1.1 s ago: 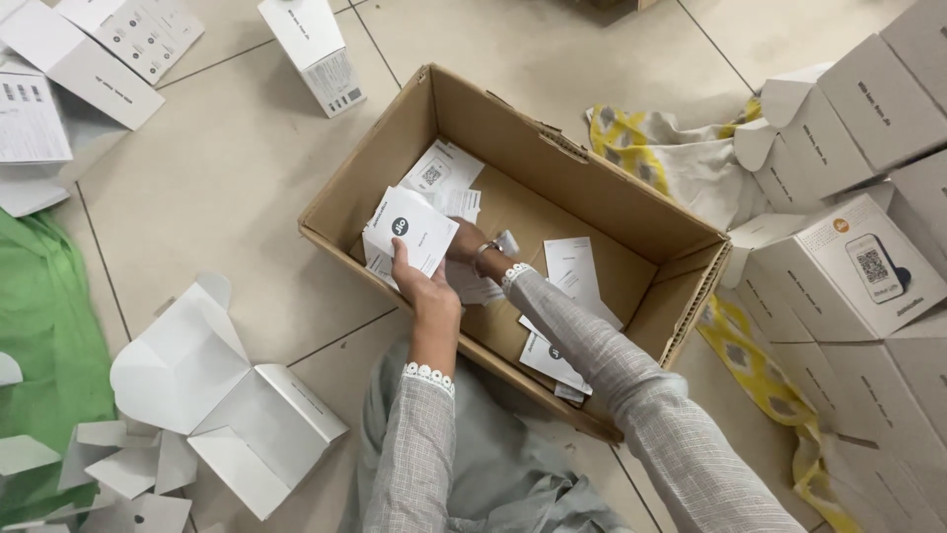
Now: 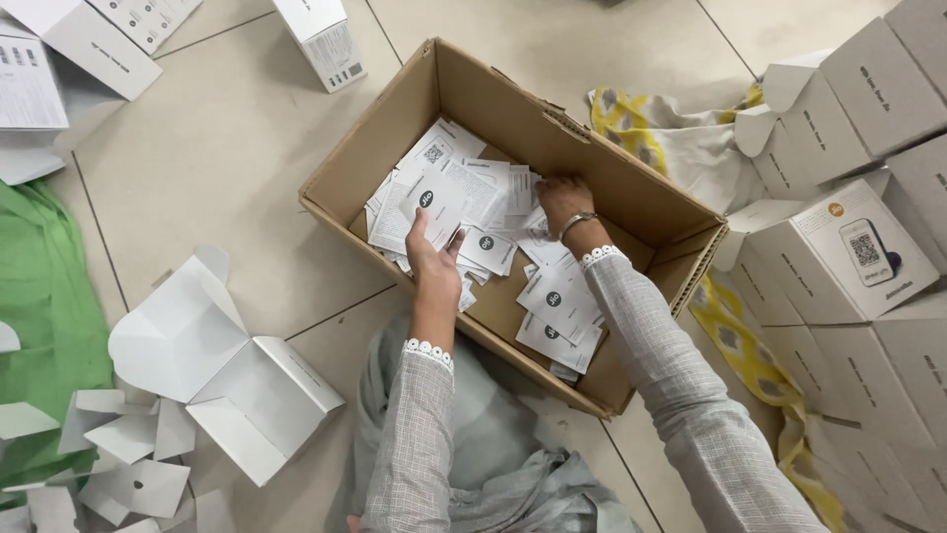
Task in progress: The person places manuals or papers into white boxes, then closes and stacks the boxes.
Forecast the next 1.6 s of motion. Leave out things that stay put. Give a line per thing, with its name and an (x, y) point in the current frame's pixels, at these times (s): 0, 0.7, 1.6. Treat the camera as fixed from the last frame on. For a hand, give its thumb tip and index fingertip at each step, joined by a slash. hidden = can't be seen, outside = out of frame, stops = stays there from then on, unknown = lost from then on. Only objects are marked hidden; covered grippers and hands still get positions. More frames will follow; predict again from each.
stack of white paper manuals: (440, 207) (465, 204) (483, 210)
left hand: (415, 209)/(427, 208) (450, 208)/(449, 198) (461, 217)/(451, 195)
right hand: (545, 232)/(536, 192) (500, 173)/(492, 197) (457, 301)/(462, 287)

